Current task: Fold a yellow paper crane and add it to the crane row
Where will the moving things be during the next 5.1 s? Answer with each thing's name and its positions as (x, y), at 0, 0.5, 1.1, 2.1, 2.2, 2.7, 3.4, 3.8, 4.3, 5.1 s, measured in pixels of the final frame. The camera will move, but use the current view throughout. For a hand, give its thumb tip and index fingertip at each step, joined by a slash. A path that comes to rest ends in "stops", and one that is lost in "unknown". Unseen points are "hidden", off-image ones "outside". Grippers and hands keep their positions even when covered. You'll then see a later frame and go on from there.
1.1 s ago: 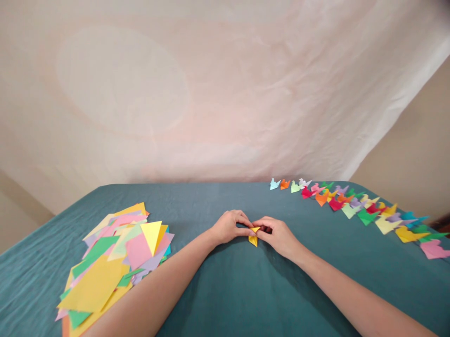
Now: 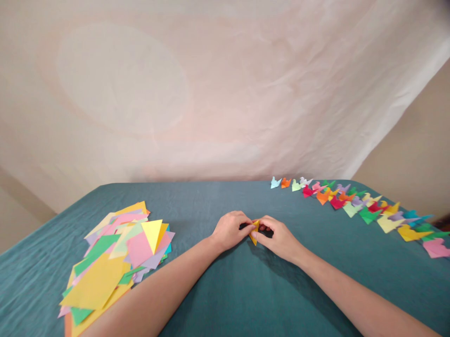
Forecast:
left hand: (255, 227)/(254, 229) (253, 229)/(255, 229) (252, 231)/(255, 230) (248, 231)/(250, 232) (249, 232)/(248, 233) (248, 232)/(245, 234) (244, 232)/(247, 233) (242, 233)/(250, 233) (243, 232)/(252, 232) (243, 231)/(254, 232)
right hand: (255, 233)/(253, 231) (255, 234)/(251, 226) (255, 233)/(251, 227) (254, 234)/(250, 233) (255, 235)/(250, 233) (256, 236)/(250, 232) (255, 236)/(249, 233) (259, 236)/(249, 233) (262, 236)/(249, 236) (260, 237)/(247, 238)

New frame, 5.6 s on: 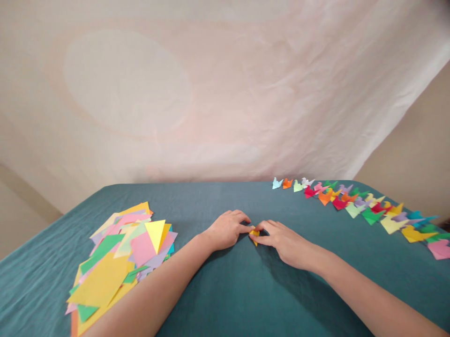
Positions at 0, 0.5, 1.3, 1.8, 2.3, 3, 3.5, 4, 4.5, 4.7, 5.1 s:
left hand: (245, 232)/(256, 232) (244, 232)/(255, 232) (244, 232)/(254, 232) (246, 241)/(255, 231) (249, 254)/(263, 248) (242, 250)/(259, 243) (241, 251)/(257, 242) (241, 249)/(258, 243) (242, 247)/(257, 242) (242, 244)/(254, 243) (241, 246)/(257, 236)
right hand: (271, 241)/(250, 242) (278, 247)/(251, 244) (286, 256)/(255, 253) (285, 254)/(255, 253) (289, 257)/(258, 258) (276, 233)/(258, 233) (274, 233)/(256, 232) (269, 236)/(252, 229) (260, 239)/(248, 230) (259, 241)/(248, 233) (259, 240)/(251, 240)

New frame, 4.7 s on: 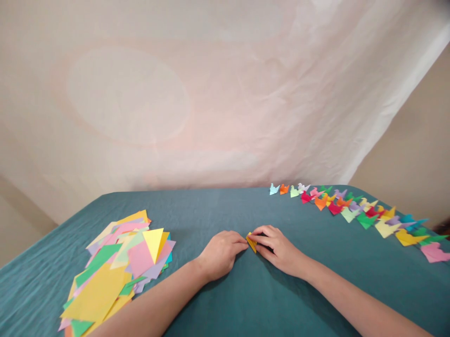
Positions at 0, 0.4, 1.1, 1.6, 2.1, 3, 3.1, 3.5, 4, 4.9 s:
left hand: (241, 251)/(252, 250) (239, 253)/(255, 242) (238, 254)/(257, 244) (239, 247)/(253, 231) (245, 247)/(256, 239) (251, 256)/(257, 242) (250, 257)/(257, 242) (251, 258)/(256, 243) stops
right hand: (258, 247)/(247, 240) (258, 247)/(250, 247) (261, 247)/(248, 239) (258, 239)/(252, 240) (256, 233)/(254, 236) (259, 237)/(252, 237) (262, 240)/(251, 239) (263, 244)/(250, 240) (262, 243)/(252, 243) (258, 241)/(249, 236)

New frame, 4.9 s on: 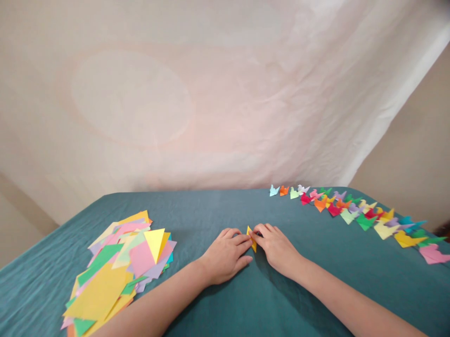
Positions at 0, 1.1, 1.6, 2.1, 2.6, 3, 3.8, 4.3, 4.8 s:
left hand: (253, 260)/(257, 244) (255, 263)/(258, 251) (252, 264)/(256, 251) (254, 267)/(259, 253) (254, 270)/(260, 255) (251, 255)/(255, 244) (249, 252)/(251, 240) (253, 259)/(256, 235) (254, 261)/(257, 239)
right hand: (258, 242)/(249, 237) (253, 232)/(248, 230) (271, 232)/(248, 222) (265, 247)/(251, 240) (270, 249)/(253, 239) stops

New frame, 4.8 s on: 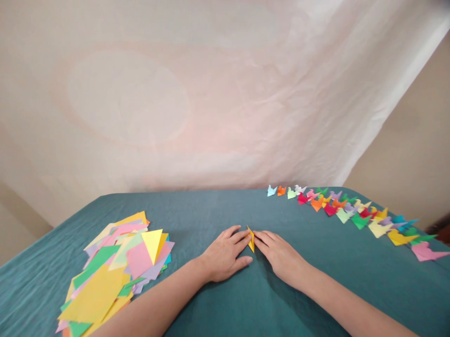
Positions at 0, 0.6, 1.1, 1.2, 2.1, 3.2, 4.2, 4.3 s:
left hand: (251, 261)/(255, 239) (252, 262)/(255, 238) (254, 267)/(259, 249) (254, 267)/(259, 249) (253, 270)/(258, 250) (253, 269)/(257, 250) (247, 253)/(249, 240) (247, 253)/(248, 240)
right hand: (266, 248)/(251, 240) (267, 248)/(251, 239) (264, 247)/(250, 239) (263, 247)/(249, 238) (263, 241)/(245, 232) (268, 236)/(247, 224) (265, 244)/(250, 237) (267, 246)/(250, 237)

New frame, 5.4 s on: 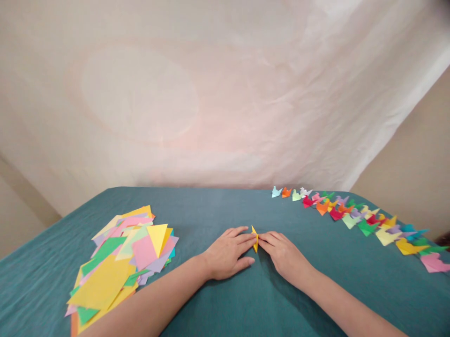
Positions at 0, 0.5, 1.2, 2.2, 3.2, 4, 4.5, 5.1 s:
left hand: (254, 262)/(260, 242) (254, 263)/(260, 244) (252, 252)/(257, 246) (249, 251)/(256, 247) (252, 252)/(257, 244) (251, 249)/(257, 240) (252, 253)/(257, 239) (253, 258)/(257, 238)
right hand: (267, 248)/(253, 242) (274, 246)/(256, 238) (269, 247)/(254, 241) (277, 248)/(256, 243) (279, 250)/(256, 241) (277, 248)/(254, 236) (275, 247)/(252, 235) (272, 245)/(252, 236)

